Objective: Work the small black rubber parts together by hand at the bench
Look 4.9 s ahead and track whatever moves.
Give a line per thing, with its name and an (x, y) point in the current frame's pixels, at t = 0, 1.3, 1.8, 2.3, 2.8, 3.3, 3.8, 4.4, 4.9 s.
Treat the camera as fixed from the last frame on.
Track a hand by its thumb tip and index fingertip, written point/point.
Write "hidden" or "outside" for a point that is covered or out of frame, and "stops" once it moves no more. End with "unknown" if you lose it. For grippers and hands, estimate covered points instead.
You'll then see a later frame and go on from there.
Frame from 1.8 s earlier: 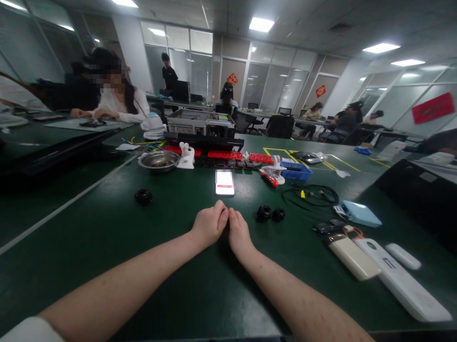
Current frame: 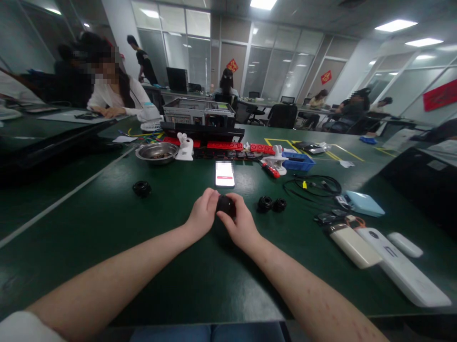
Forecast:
black ring nut: (231, 206) (223, 209) (228, 209) (235, 204) (225, 208) (233, 208) (244, 205) (231, 207) (232, 210)
left hand: (216, 192)/(219, 200) (218, 195)/(221, 207) (223, 198)/(223, 204) (224, 200)/(226, 201) (221, 196)/(224, 213) (221, 198)/(220, 209) (214, 192)/(216, 206) (226, 207)/(218, 210) (227, 216)/(221, 209)
right hand: (221, 212)/(224, 199) (219, 213)/(223, 201) (226, 209)/(227, 201) (228, 211)/(231, 196) (233, 215)/(220, 212) (226, 213)/(228, 204) (241, 203)/(244, 196) (228, 205)/(231, 212) (229, 205)/(230, 214)

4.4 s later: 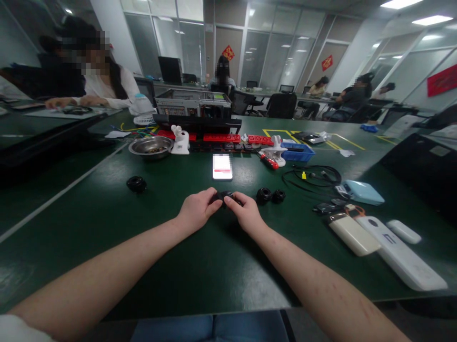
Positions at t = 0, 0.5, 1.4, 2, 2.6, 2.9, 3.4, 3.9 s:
black threaded connector body: (218, 198) (219, 200) (225, 211) (218, 202) (223, 209) (222, 201) (214, 200) (215, 200)
black ring nut: (228, 199) (229, 203) (236, 204) (226, 199) (234, 207) (229, 199) (223, 199) (225, 201)
left hand: (223, 199)/(215, 204) (224, 209)/(218, 202) (228, 216)/(228, 204) (215, 190)/(227, 207) (231, 217)/(232, 198) (220, 194)/(226, 197) (222, 199)/(222, 195) (221, 202)/(220, 187)
right hand: (225, 198)/(228, 205) (226, 197)/(227, 207) (238, 191)/(238, 187) (227, 207)/(223, 192) (235, 189)/(231, 204) (226, 202)/(227, 192) (229, 201)/(230, 184) (223, 198)/(227, 203)

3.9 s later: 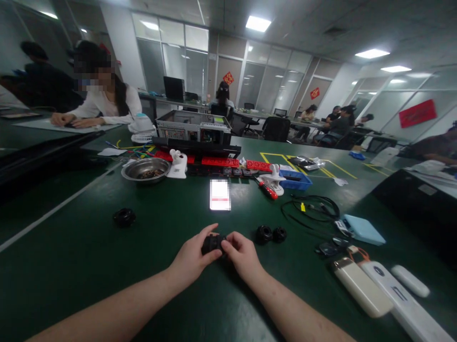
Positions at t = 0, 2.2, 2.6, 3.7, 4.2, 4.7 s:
black threaded connector body: (212, 245) (210, 248) (210, 257) (209, 250) (212, 250) (208, 249)
black ring nut: (223, 246) (224, 249) (221, 257) (220, 252) (223, 250) (219, 252)
left hand: (219, 249)/(218, 227) (217, 251)/(219, 242) (216, 271)/(220, 245) (214, 252)/(218, 236) (218, 260)/(220, 234) (217, 249)/(219, 241)
right hand: (222, 242)/(225, 248) (212, 253)/(219, 241) (227, 255)/(222, 266) (218, 262)/(218, 251) (226, 244)/(226, 256) (218, 267)/(217, 244)

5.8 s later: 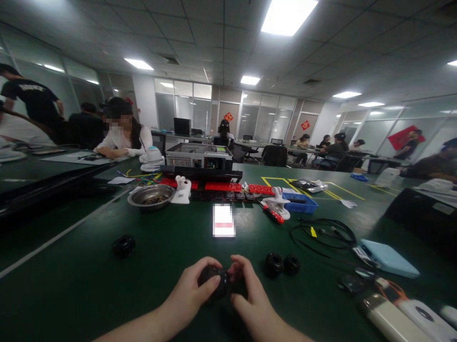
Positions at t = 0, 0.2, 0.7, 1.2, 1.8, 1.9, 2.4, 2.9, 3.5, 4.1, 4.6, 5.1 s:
right hand: (235, 298)/(228, 264) (230, 279)/(230, 297) (223, 313)/(225, 285) (228, 281)/(228, 299) (223, 290)/(227, 281) (225, 283)/(229, 295) (224, 298)/(227, 299) (227, 283)/(232, 291) (225, 307)/(221, 270) (222, 298)/(223, 289) (222, 299)/(223, 282) (224, 300)/(222, 282)

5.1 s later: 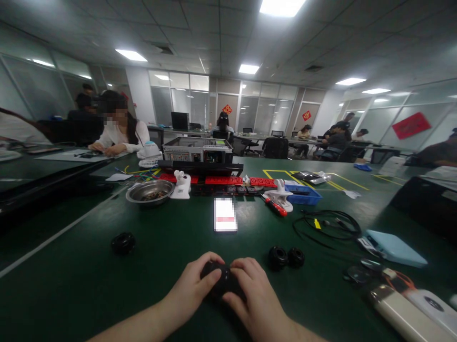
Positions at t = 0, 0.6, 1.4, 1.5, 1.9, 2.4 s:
left hand: (222, 268)/(224, 267) (226, 279)/(226, 266) (225, 279)/(225, 266) (225, 278)/(226, 264) (222, 267)/(225, 270) (224, 277)/(225, 268)
right hand: (227, 295)/(225, 278) (233, 274)/(231, 284) (232, 276)/(230, 286) (230, 280)/(231, 285) (229, 300)/(224, 268) (229, 283)/(232, 285)

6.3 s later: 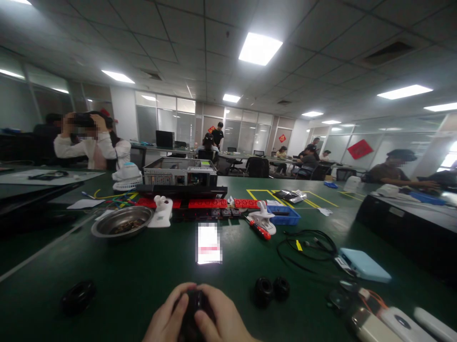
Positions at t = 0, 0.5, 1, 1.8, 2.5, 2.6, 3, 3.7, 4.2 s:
black threaded connector body: (192, 309) (186, 311) (182, 312) (181, 309) (181, 306) (181, 306) (178, 307) (182, 308) (182, 310)
black ring nut: (202, 307) (199, 309) (196, 312) (193, 310) (194, 305) (193, 304) (191, 306) (194, 307) (195, 307)
left hand: (186, 290)/(195, 289) (193, 306)/(194, 293) (190, 293)/(193, 293) (192, 294)/(192, 295) (187, 296)/(188, 284) (184, 290)/(189, 286) (182, 298)/(186, 285) (188, 290)/(191, 290) (190, 308)/(190, 288)
right hand: (196, 316)/(191, 292) (203, 301)/(198, 302) (193, 333)/(194, 294) (196, 330)/(188, 299) (198, 313)/(196, 299) (198, 320)/(193, 292) (201, 302)/(199, 310) (197, 327)/(192, 290) (197, 310)/(194, 309)

